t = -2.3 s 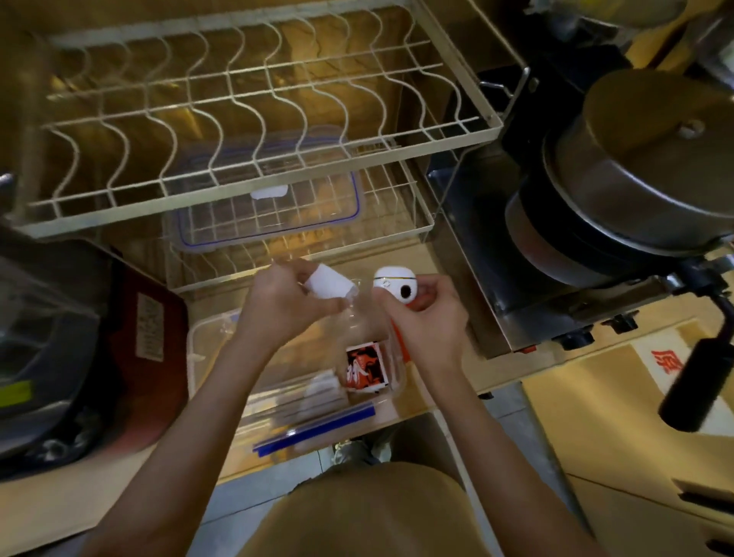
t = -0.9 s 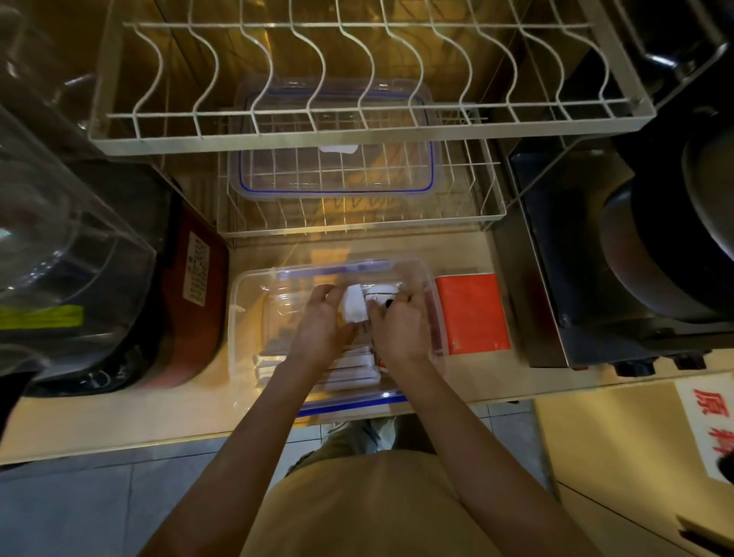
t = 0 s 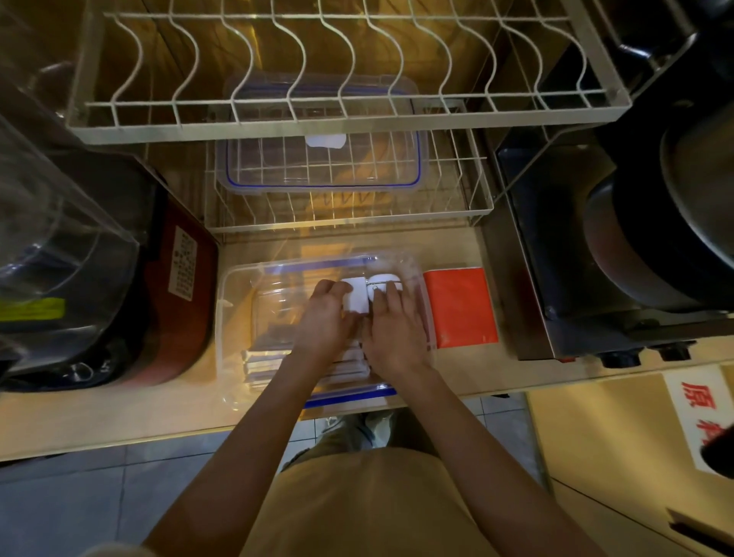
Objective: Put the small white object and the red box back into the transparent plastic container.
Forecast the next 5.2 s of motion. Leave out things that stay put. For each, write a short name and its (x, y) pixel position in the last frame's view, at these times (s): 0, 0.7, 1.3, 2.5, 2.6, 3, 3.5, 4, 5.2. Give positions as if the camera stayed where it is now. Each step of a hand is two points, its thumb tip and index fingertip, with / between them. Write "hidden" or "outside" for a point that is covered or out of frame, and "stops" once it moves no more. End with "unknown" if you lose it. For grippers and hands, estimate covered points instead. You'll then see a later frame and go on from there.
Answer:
flat red box: (460, 307) (460, 307) (484, 306) (297, 299) (295, 301) (290, 309) (290, 311) (293, 313) (295, 308)
left hand: (353, 313)/(348, 285) (408, 270)/(388, 274) (463, 292)/(456, 276) (280, 300)/(259, 276) (277, 308)/(255, 282) (272, 318)/(235, 283) (278, 326)/(238, 286) (262, 338)/(243, 295) (279, 330)/(275, 279)
right hand: (364, 312)/(378, 282) (453, 289)/(438, 282) (486, 334)/(481, 335) (325, 297)/(323, 291) (321, 305)/(320, 291) (316, 308)/(320, 291) (326, 312)/(324, 297) (325, 311)/(326, 307) (325, 340)/(313, 307)

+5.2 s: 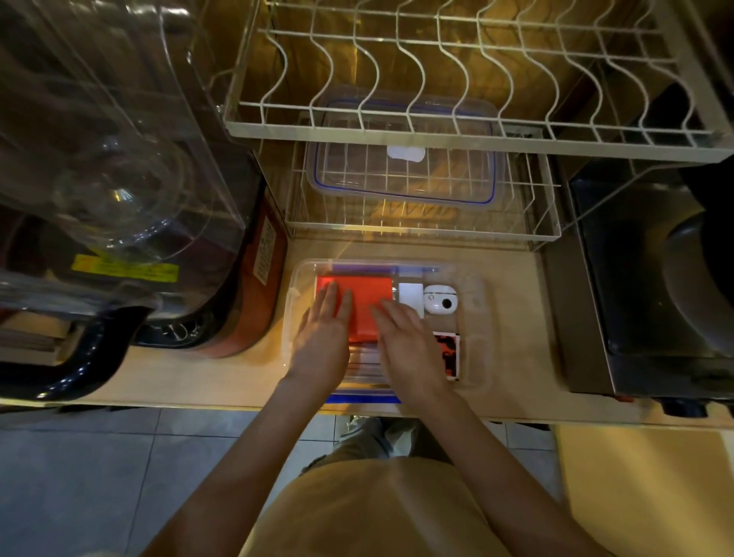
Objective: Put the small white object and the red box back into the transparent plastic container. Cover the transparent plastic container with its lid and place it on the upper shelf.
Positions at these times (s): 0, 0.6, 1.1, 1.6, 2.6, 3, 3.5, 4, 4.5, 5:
clear lid with blue seal: (405, 150) (405, 150) (407, 149) (411, 162) (449, 355) (418, 324) (383, 318) (387, 324) (396, 334) (398, 335)
left hand: (340, 324)/(342, 276) (369, 270)/(375, 254) (369, 209)/(366, 156) (351, 215)/(362, 191) (377, 296)/(359, 225) (318, 312)/(289, 292) (291, 313)/(283, 302) (299, 311)/(285, 299) (312, 312)/(295, 309) (313, 311)/(296, 307)
right hand: (381, 341)/(373, 308) (421, 286)/(411, 262) (474, 212)/(470, 169) (499, 243)/(481, 175) (600, 293)/(568, 279) (529, 305)/(532, 280) (475, 291)/(465, 278) (473, 305)/(479, 281) (485, 313)/(483, 291) (388, 267)/(396, 245)

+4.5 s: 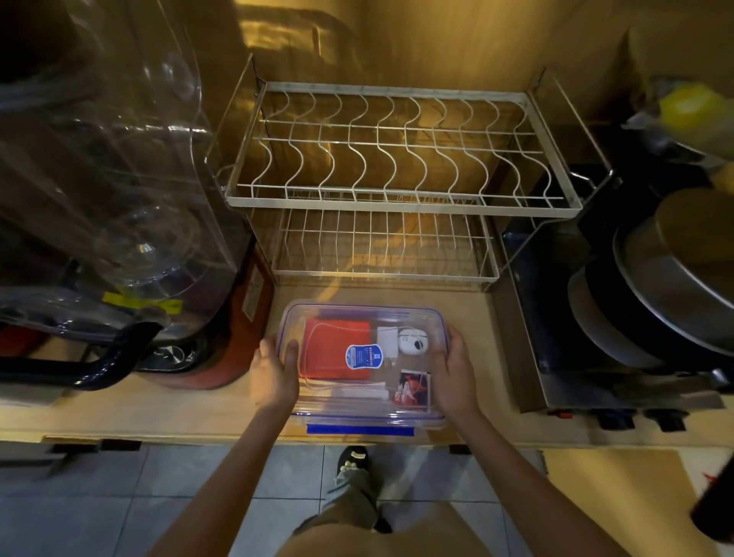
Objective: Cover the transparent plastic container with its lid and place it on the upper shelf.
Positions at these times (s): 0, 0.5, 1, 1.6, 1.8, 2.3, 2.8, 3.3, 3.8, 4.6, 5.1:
clear lid with blue seal: (362, 361) (365, 361) (364, 358) (364, 358) (365, 358) (364, 357) (365, 357) (365, 359) (364, 359) (387, 354) (432, 99)
clear plastic container with blue latches: (362, 370) (362, 370) (362, 370) (362, 370) (362, 370) (362, 370) (362, 370) (362, 370) (364, 365) (385, 396) (429, 205)
left hand: (290, 342)/(277, 342) (291, 342)/(278, 340) (291, 342)/(276, 341) (291, 340)/(278, 341) (292, 339)/(278, 339) (293, 338)/(277, 337) (291, 336)/(276, 336) (292, 337)/(278, 336) (292, 339)/(277, 337) (294, 319)/(278, 332) (251, 50)/(228, 108)
right hand: (434, 339)/(433, 322) (355, 303)/(362, 287) (338, 305)/(364, 295) (341, 303)/(362, 296) (346, 342)/(362, 310) (377, 430)/(366, 370) (363, 428)/(357, 382) (395, 363)/(395, 347) (405, 361)/(430, 351) (472, 372)/(480, 352) (604, 101)/(614, 132)

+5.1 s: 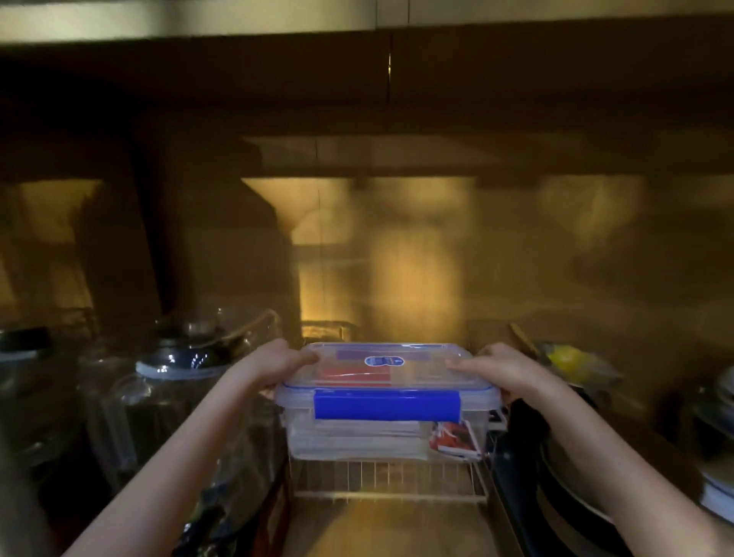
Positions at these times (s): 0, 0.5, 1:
clear lid with blue seal: (385, 365) (371, 347) (364, 349)
clear plastic container with blue latches: (387, 408) (370, 371) (364, 370)
left hand: (318, 352)/(304, 371) (328, 336)/(311, 336) (339, 342)/(324, 347)
right hand: (445, 365)/(465, 375) (424, 344)/(436, 338) (418, 346)/(432, 342)

